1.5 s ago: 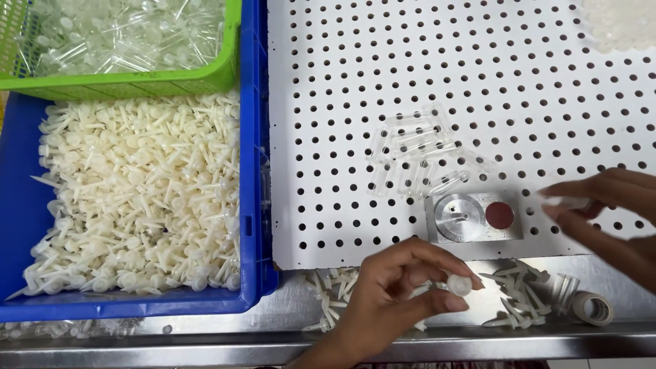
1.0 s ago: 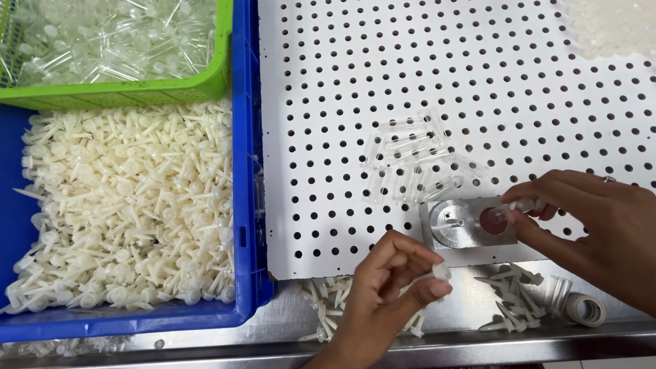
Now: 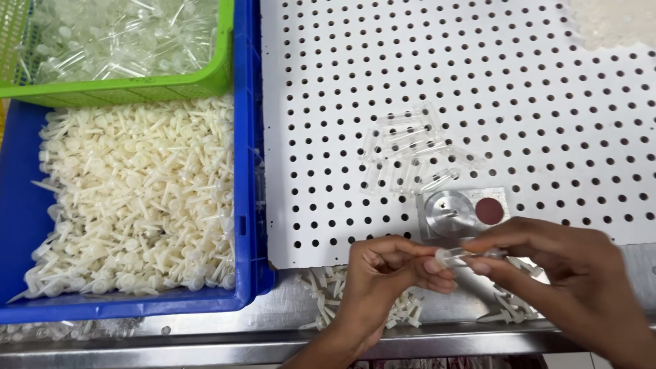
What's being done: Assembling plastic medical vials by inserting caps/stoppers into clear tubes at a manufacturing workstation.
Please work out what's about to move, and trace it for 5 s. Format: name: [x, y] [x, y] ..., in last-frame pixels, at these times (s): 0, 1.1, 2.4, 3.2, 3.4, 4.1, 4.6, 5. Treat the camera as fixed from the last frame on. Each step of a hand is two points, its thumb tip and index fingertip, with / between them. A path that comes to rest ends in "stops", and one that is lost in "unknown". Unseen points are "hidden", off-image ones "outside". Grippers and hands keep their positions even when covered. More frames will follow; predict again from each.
clear plastic tube: hidden hidden hidden [491, 244] [475, 263] [480, 246] outside hidden
white pointed stopper: hidden hidden [440, 271] [435, 253] [444, 263] [451, 256] hidden hidden
left hand: [430, 264]/[438, 255] [456, 313]/[459, 297] [460, 288]/[444, 262] [426, 257]/[430, 244] [431, 265]/[439, 259] [463, 278]/[446, 235] [436, 294]/[435, 279] [451, 304]/[452, 290]

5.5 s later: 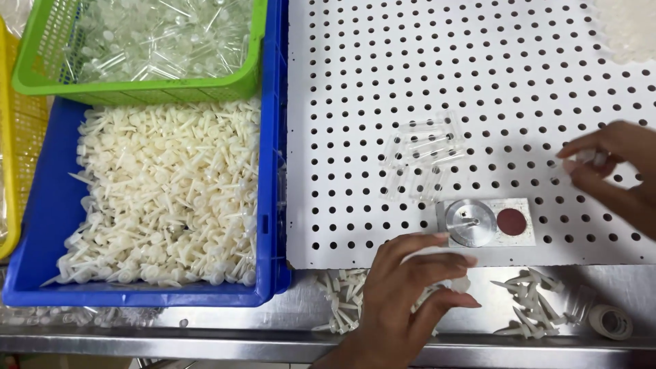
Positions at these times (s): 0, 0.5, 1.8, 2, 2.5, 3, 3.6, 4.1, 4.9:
clear plastic tube: [587, 157] hidden [494, 282] [493, 279] outside hidden hidden hidden hidden
clear plastic tube: hidden hidden hidden hidden hidden hidden [560, 156] [543, 220] [493, 277]
white pointed stopper: hidden hidden hidden hidden hidden hidden [445, 276] [453, 282] [462, 278]
left hand: [467, 295]/[458, 269] [467, 303]/[460, 278] [450, 285]/[457, 277] [458, 287]/[458, 271] [463, 324]/[479, 299] [488, 339]/[492, 321] [452, 292]/[446, 265] [461, 297]/[453, 268] [446, 281]/[453, 273]

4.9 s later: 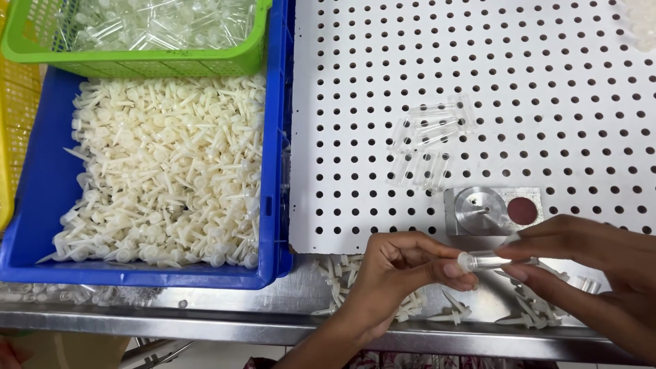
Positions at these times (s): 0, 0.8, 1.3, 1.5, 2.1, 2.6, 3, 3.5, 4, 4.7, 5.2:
white pointed stopper: [466, 262] [481, 268] hidden hidden hidden hidden hidden hidden hidden hidden hidden
clear plastic tube: hidden hidden hidden hidden [478, 106] [566, 132] [581, 162] [550, 193] [517, 241] [493, 256] outside
white pointed stopper: hidden hidden hidden hidden hidden [455, 245] [451, 244] [464, 257] [458, 253] [465, 259] hidden
left hand: [451, 265]/[457, 258] [487, 286]/[478, 250] [462, 329]/[470, 317] [451, 328]/[469, 316] [477, 324]/[489, 307] [456, 252]/[462, 233] [453, 253]/[451, 213] [472, 273]/[463, 249] [449, 255]/[456, 244] [457, 269]/[456, 256] [479, 339]/[459, 313]
right hand: [528, 283]/[506, 248] [533, 268]/[523, 251] unknown

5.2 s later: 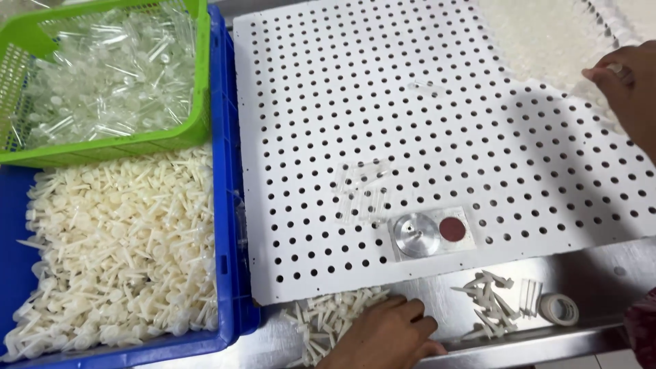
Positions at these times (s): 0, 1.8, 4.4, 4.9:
clear plastic tube: [426, 88] [463, 212] hidden hidden
white pointed stopper: hidden hidden [413, 287] [388, 279]
left hand: [441, 357]/[423, 337] [388, 295]/[391, 275] [423, 302]/[422, 282] [407, 291]/[384, 258]
right hand: [589, 79]/[602, 79] [468, 219]/[470, 205] [391, 155]/[386, 143] unknown

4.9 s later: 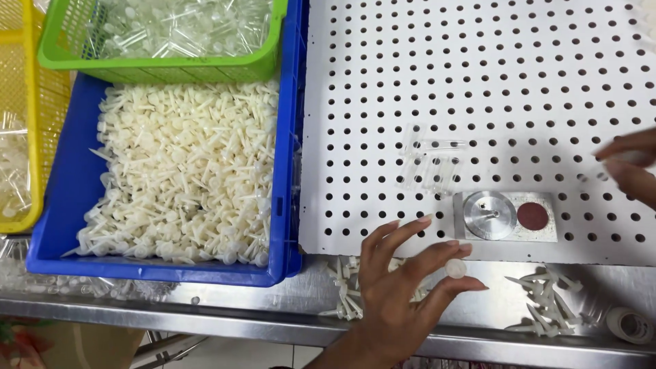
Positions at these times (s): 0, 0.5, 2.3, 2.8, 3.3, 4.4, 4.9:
white pointed stopper: [455, 269] [448, 261] [472, 281] hidden hidden hidden hidden
clear plastic tube: [443, 145] [443, 145] [443, 145] [443, 145] [443, 145] [520, 185] [560, 206]
left hand: [474, 285]/[457, 245] [458, 273]/[449, 225] [473, 285]/[470, 262] [449, 311]/[454, 303] [492, 297]/[474, 297] [459, 278]/[464, 233] [455, 268]/[470, 256]

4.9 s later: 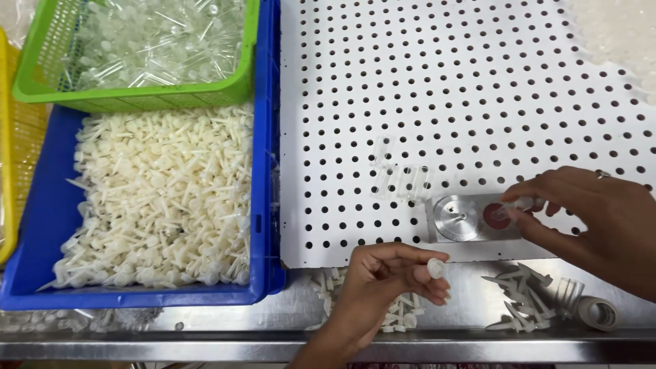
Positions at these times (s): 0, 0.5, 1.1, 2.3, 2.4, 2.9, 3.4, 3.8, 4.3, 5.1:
clear plastic tube: [516, 207] [504, 224] [468, 266] hidden hidden hidden hidden hidden hidden hidden
clear plastic tube: hidden hidden hidden hidden hidden [512, 165] [550, 201] [516, 202] [512, 219] [470, 272]
white pointed stopper: hidden hidden hidden hidden hidden [440, 287] [419, 262] [427, 266] [426, 277] [438, 271]
left hand: [428, 269]/[441, 257] [425, 266]/[430, 255] [427, 270]/[436, 263] [454, 328]/[454, 317] [464, 326]/[458, 314] [454, 299]/[462, 273] [430, 270]/[416, 240] [448, 284]/[431, 252] [438, 293]/[432, 264] [430, 277]/[432, 260]
right hand: [507, 220]/[509, 196] [519, 255]/[498, 219] [484, 282]/[468, 258] unknown

